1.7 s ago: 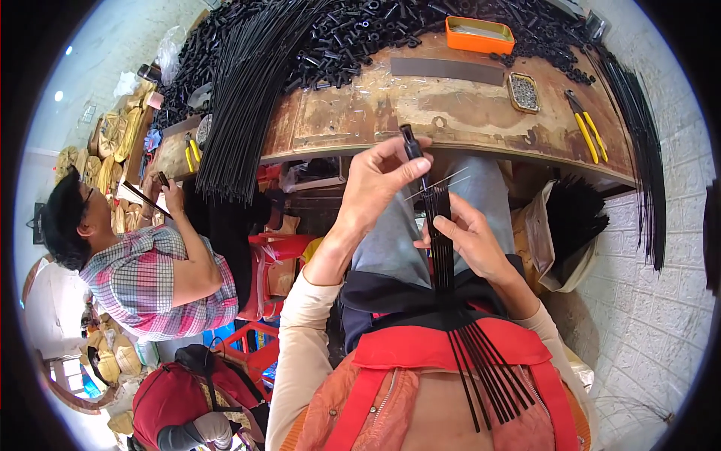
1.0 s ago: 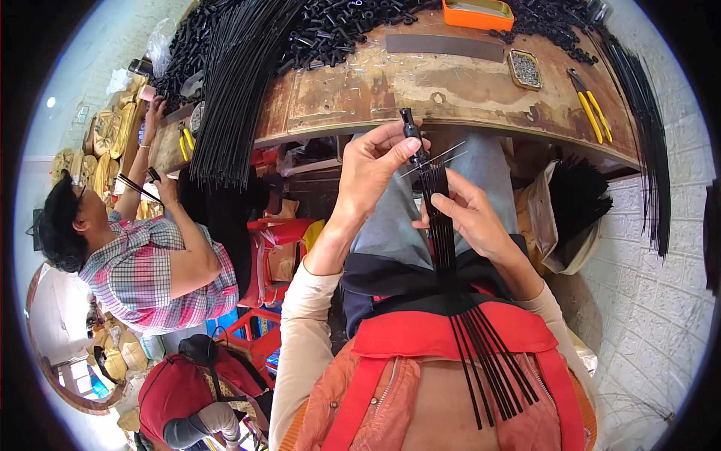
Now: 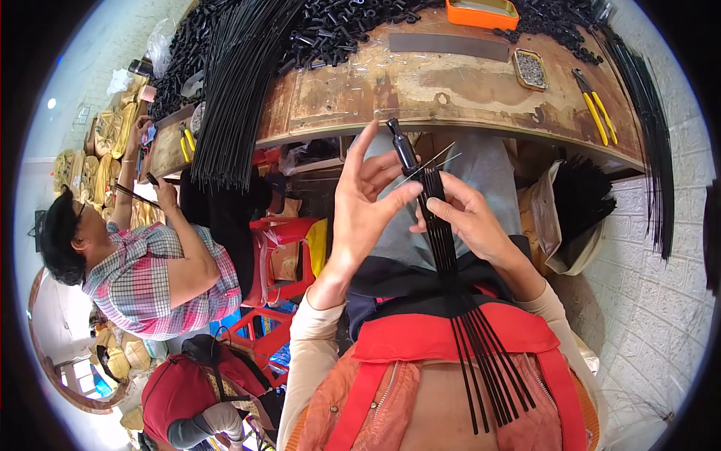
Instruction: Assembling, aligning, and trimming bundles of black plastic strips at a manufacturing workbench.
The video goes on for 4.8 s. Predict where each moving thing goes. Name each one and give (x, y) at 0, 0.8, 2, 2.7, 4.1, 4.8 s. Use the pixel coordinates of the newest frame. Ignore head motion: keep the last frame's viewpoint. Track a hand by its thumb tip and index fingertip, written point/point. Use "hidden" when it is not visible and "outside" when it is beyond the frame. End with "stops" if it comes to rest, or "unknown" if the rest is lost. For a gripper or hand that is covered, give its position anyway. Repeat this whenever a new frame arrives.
bundle of black ribs with plastic hub: (442, 239) (445, 235) (398, 188) (411, 166) (395, 172) (396, 167)
left hand: (415, 187)/(380, 129) (418, 174)/(421, 145) (391, 175)/(393, 144) (385, 135)/(405, 124) (420, 158)/(418, 149) (425, 162)/(419, 150)
right hand: (431, 201)/(417, 184) (438, 198)/(423, 183) (410, 187)/(399, 183) (421, 168)/(413, 155) (417, 170)/(419, 161) (424, 173)/(426, 171)

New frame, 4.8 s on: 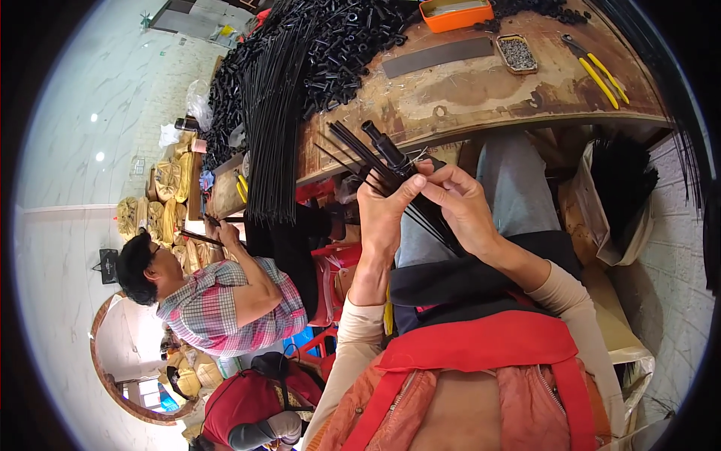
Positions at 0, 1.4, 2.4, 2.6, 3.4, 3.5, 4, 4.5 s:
bundle of black ribs with plastic hub: (400, 186) (406, 184) (415, 182) (415, 172) (436, 182) (433, 189) (429, 201) (440, 192)
yellow-handled cutting pliers: (593, 67) (593, 67) (593, 67) (593, 67) (546, 176) (536, 207) (517, 212) (527, 194)
left hand: (423, 177)/(418, 166) (432, 175)/(432, 160) (435, 176)/(445, 174) (439, 171)/(449, 179) (467, 201)/(475, 177) (469, 203)/(474, 183) (453, 206)/(474, 181) (464, 193)/(478, 166)
right hand: (427, 186)/(429, 184) (436, 188)/(433, 185) (444, 200)/(430, 194) (515, 192)/(508, 176) (544, 186)/(534, 177) (537, 215)/(520, 185) (538, 218)/(502, 176) (546, 198)/(517, 157)

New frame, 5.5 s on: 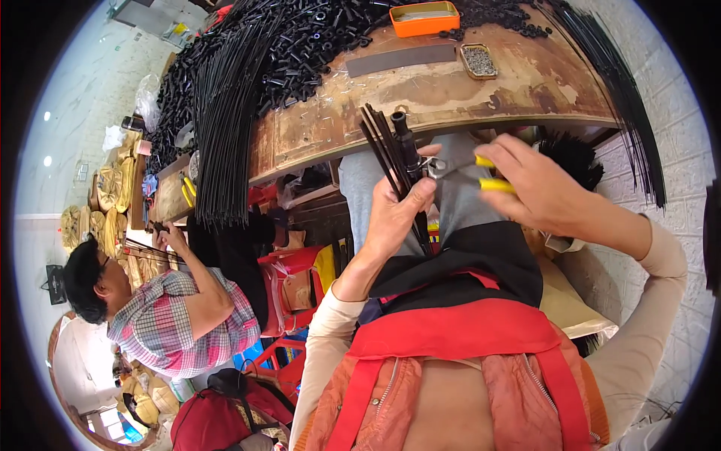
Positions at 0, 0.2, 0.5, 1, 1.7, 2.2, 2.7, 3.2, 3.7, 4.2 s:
yellow-handled cutting pliers: (479, 173) (479, 201) (461, 170) (463, 190) (465, 178) (466, 195) (464, 171) (481, 156) (480, 151) (484, 177)
left hand: (434, 182)/(436, 155) (427, 187)/(434, 159) (416, 177)/(426, 153) (409, 176)/(425, 152) (415, 178)/(423, 183) (417, 180)/(428, 181) (418, 168)/(429, 160) (426, 169)/(431, 177) (429, 172)/(430, 177) (434, 181)/(432, 182)
right hand: (491, 196)/(489, 163) (490, 231)/(486, 211) (482, 184)/(477, 153) (477, 222)/(472, 207) (470, 191)/(483, 197) (465, 201)/(486, 215) (468, 191)/(473, 176) (500, 164)/(462, 131) (498, 154)/(463, 119) (488, 200)/(476, 151)

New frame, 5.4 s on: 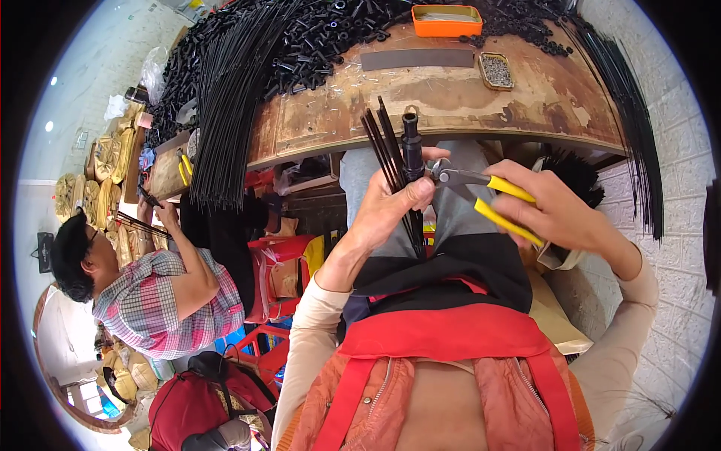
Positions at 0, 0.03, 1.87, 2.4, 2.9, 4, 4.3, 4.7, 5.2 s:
bundle of black ribs with plastic hub: (401, 178) (402, 182) (396, 158) (404, 142) (390, 171) (396, 166) (404, 177) stops
yellow-handled cutting pliers: (484, 194) (483, 201) (508, 124) (494, 74) (497, 44) (476, 106) (486, 144) (482, 150) (465, 138)
left hand: (435, 182)/(443, 159) (433, 185)/(444, 162) (404, 147)/(425, 144) (409, 129)/(427, 138) (399, 161)/(418, 162) (401, 155)/(424, 148) (397, 166)/(429, 148) (395, 170)/(432, 153) (398, 168)/(432, 145)
right hand: (505, 222)/(498, 190) (505, 235)/(494, 211) (495, 129)/(502, 115) (511, 79)/(504, 71) (500, 58)/(501, 57) (458, 122)/(449, 123) (443, 171)/(442, 158) (440, 175)/(439, 164) (440, 168)/(447, 156)

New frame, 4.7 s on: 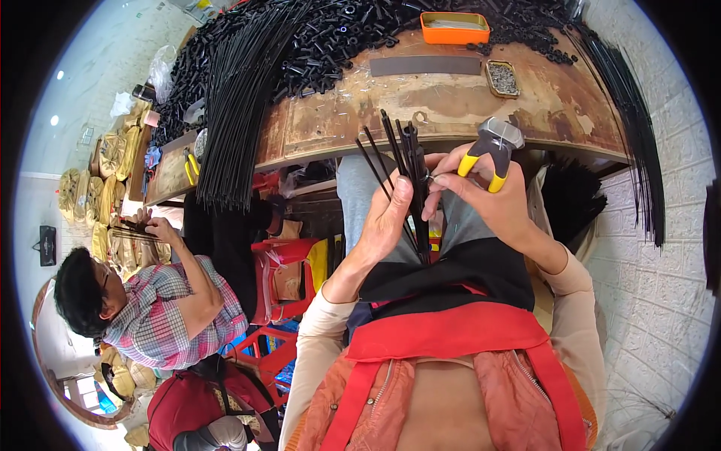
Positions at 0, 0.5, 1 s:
yellow-handled cutting pliers: (487, 158) (470, 145) (491, 212)
left hand: (402, 176)/(438, 160) (405, 174)/(438, 152) (410, 178)/(445, 183)
right hand: (445, 182)/(445, 171) (446, 175)/(452, 163) (488, 225)/(478, 216)

